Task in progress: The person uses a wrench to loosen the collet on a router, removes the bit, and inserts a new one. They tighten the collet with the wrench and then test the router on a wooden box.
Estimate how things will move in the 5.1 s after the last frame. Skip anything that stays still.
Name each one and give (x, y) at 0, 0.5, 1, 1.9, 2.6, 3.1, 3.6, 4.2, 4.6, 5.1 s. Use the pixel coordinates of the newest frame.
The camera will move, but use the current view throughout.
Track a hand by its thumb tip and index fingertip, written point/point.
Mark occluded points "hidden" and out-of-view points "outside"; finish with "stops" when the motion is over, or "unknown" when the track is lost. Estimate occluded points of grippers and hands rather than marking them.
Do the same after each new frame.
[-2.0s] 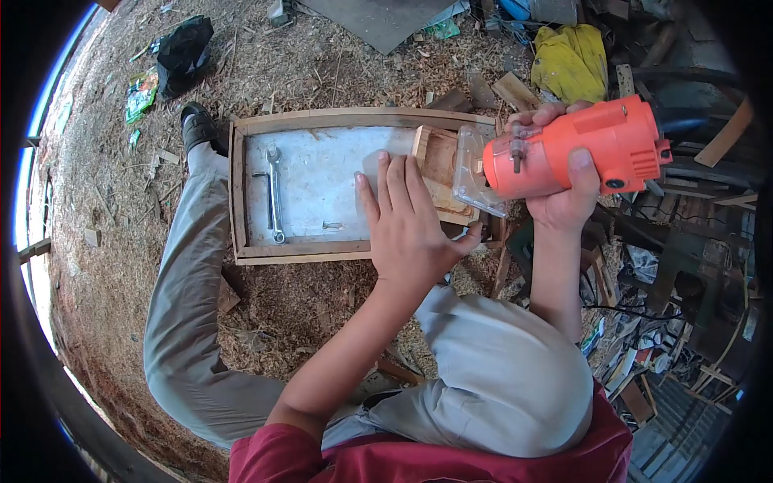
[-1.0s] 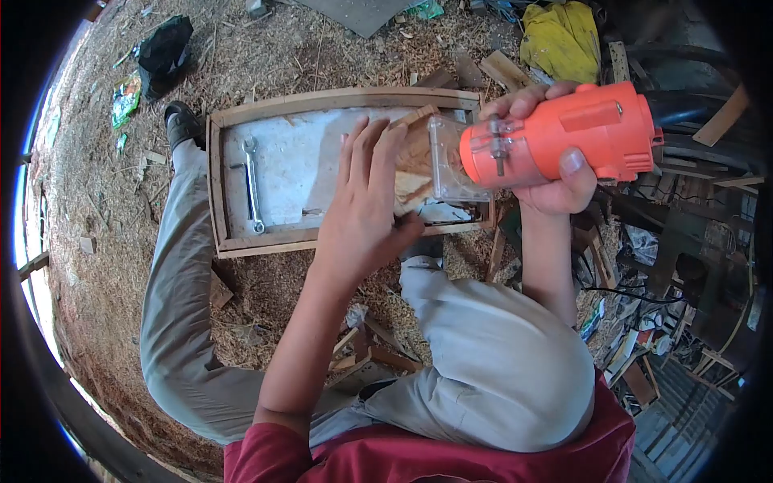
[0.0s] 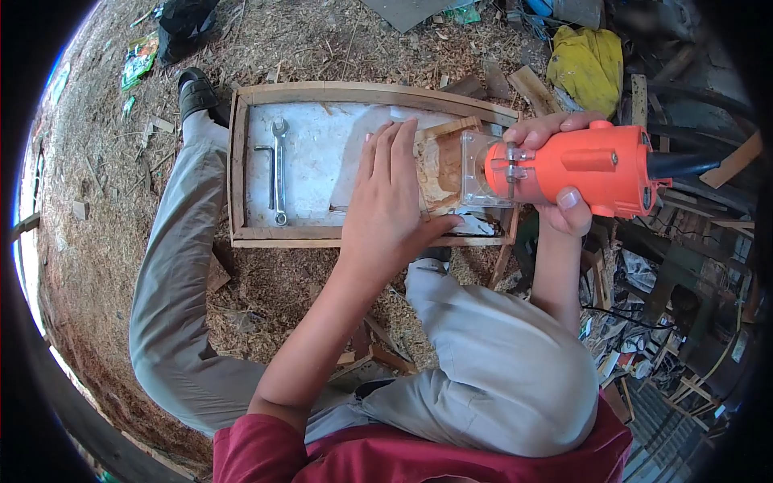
orange trim router with clear base: (563, 169) (556, 165) (551, 160) (543, 159) (559, 156) (560, 158) (550, 164) (541, 171) (534, 175) (558, 178)
small wooden box: (443, 165) (445, 165) (450, 165) (470, 157) hidden hidden hidden (473, 179) (465, 179) (453, 171)
left hand: (447, 217)/(413, 121) (446, 215)/(414, 121) (443, 214)/(409, 123) (430, 204)/(396, 134) (432, 207)/(404, 145) (422, 188)/(405, 143) (437, 212)/(406, 143) (435, 222)/(400, 138) (432, 226)/(400, 140) (425, 217)/(400, 135)
right hand: (556, 190)/(576, 116) (551, 186)/(564, 111) (567, 182)/(566, 103) (592, 197)/(555, 109) (607, 190)/(572, 109) (608, 192)/(568, 115) (601, 200)/(563, 118) (595, 207)/(556, 119) (582, 216)/(550, 118) (606, 225)/(592, 132)

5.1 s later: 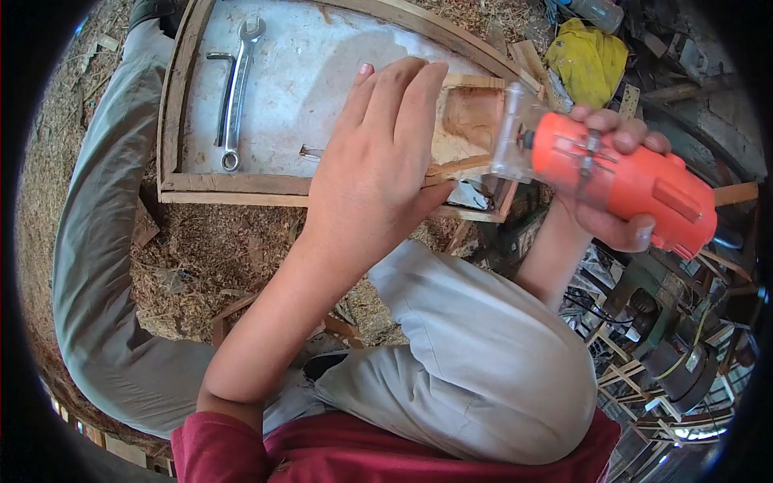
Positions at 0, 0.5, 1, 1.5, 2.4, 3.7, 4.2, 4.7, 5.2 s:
orange trim router with clear base: (614, 178) (635, 161) (615, 156) (635, 182) (699, 437) outside outside outside (523, 482)
small wooden box: (460, 127) (466, 125) (474, 125) (476, 126) (445, 193) stops
left hand: (435, 177)/(448, 65) (440, 174)/(455, 65) (451, 169)/(456, 68) (455, 170)/(461, 70) unknown
right hand: (648, 240)/(664, 150) (685, 194)/(652, 124) (650, 167)/(627, 128) (672, 200)/(636, 139) unknown

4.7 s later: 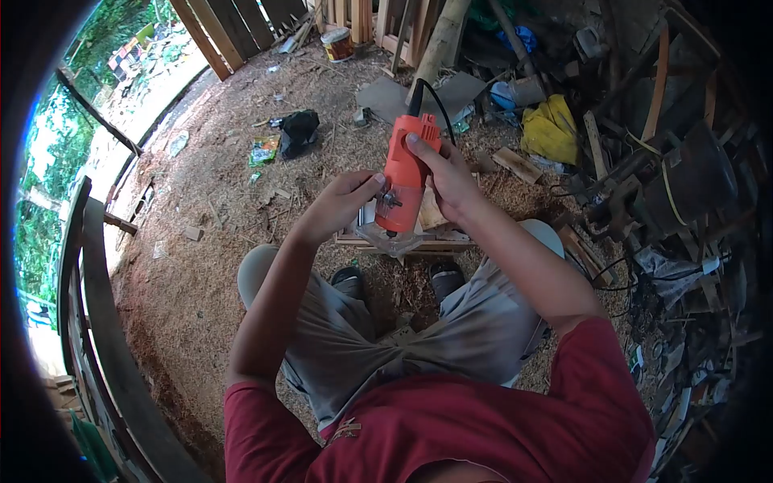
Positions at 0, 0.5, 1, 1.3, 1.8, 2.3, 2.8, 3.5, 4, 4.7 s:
orange trim router with clear base: (405, 176) (398, 184) (373, 196) (344, 192) (306, 186) (293, 199) (286, 204) (312, 182) (353, 170) (369, 166)
silver combination wrench: hidden hidden hidden hidden hidden (372, 206) (375, 219) (366, 207) (404, 197) (402, 191)
left hand: (380, 179)/(388, 188) (386, 173)/(394, 175) (362, 181)/(375, 188) (323, 175)/(347, 185) (289, 170)/(309, 174) (277, 181)/(297, 184) (265, 186)/(291, 186) (288, 155)/(317, 157) (337, 144)/(357, 143) (359, 139)/(373, 141)
right hand: (412, 139)/(407, 140) (400, 149)/(398, 155) (380, 154)/(381, 172) (381, 154)/(378, 170) (355, 229)/(368, 226) (371, 227)/(379, 224) (379, 215)/(382, 210) (354, 218)/(354, 203) (385, 199)/(390, 193) (391, 192)/(399, 185)

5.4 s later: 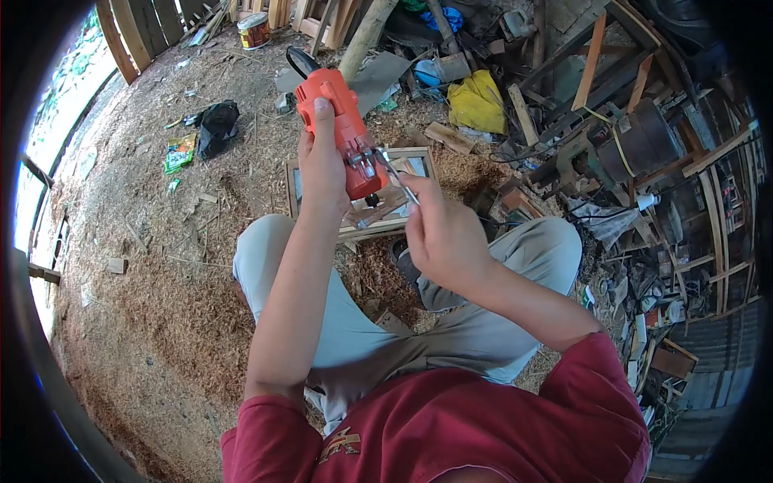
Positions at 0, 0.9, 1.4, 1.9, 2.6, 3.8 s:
silver combination wrench: (403, 186) (402, 159) (396, 179) (434, 175) (455, 172) (439, 181)
left hand: (322, 101)/(341, 103) (351, 103)/(359, 110) (329, 101)/(344, 105) (318, 102)/(346, 108) (306, 123)/(346, 119) (307, 116)/(347, 113)
right hand: (414, 212)/(408, 180) (423, 150)/(421, 149) (412, 209)/(406, 179) (434, 199)/(433, 188) (388, 204)/(421, 175) (398, 195)/(404, 172)

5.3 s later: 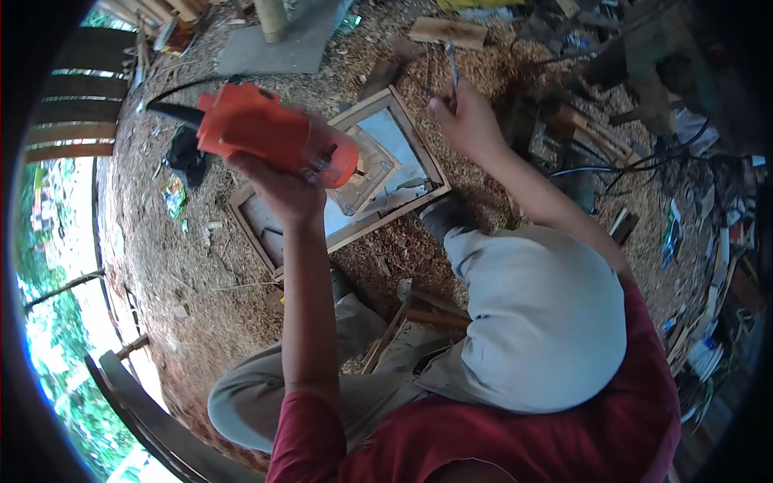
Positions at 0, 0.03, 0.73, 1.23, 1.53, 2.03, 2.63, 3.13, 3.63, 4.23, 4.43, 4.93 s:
orange trim router with clear base: (280, 138) (283, 136) (324, 127) (329, 147) (324, 150) (323, 150) (329, 144) (337, 147) (329, 148) (336, 146) (357, 148) (336, 147)
silver combination wrench: (454, 72) (459, 66) (440, 108) (425, 121) (405, 119) (402, 123) (411, 117) (414, 116) (397, 120) (384, 122) stops
left hand: (216, 168)/(261, 102) (221, 167)/(266, 101) (289, 161)/(307, 89) (304, 196)/(315, 105) (295, 198)/(307, 111) (292, 193)/(298, 110) (303, 190)/(298, 103) (323, 189)/(309, 102) (306, 189)/(288, 108) (314, 182)/(290, 109) (349, 182)/(316, 106) (317, 188)/(290, 108)
right hand: (429, 111)/(444, 105) (434, 100)/(448, 97) (410, 149)/(429, 125) (396, 187)/(420, 122) (388, 188)/(408, 123) (388, 191)/(410, 138) (391, 158)/(412, 140) (395, 156)/(414, 137) (386, 186)/(395, 132) (378, 185)/(387, 136) (380, 184)/(392, 138) (381, 184)/(394, 140)

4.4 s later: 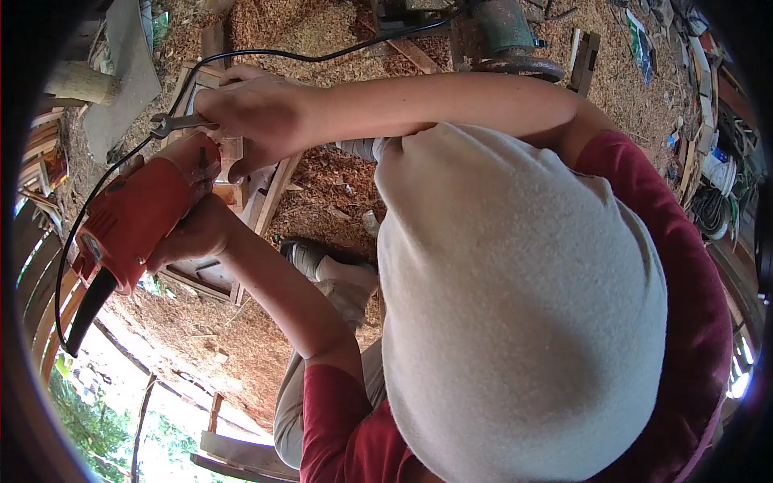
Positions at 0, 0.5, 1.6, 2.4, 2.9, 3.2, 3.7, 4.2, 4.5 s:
orange trim router with clear base: (149, 206) (146, 212) (147, 200) (143, 195) (141, 199) (150, 196) (140, 194) (141, 190) (136, 198)
silver combination wrench: (187, 122) (187, 126) (179, 118) (182, 115) (187, 114) (193, 84) (240, 125) (238, 146) (239, 147)
left hand: (152, 270)/(99, 205) (149, 285)/(94, 220) (139, 278)/(98, 209) (160, 254)/(102, 185) (153, 263)/(115, 166) (162, 244)/(147, 156) (157, 242)/(125, 182) (161, 231)/(136, 179) (157, 244)/(139, 175)
right hand: (236, 178)/(207, 127) (238, 177)/(212, 126) (230, 182)/(208, 121) (232, 181)/(208, 119) (233, 176)/(212, 119) (221, 158)/(208, 103) (265, 131)/(302, 142) (259, 158)/(293, 165) (258, 160)/(290, 167)

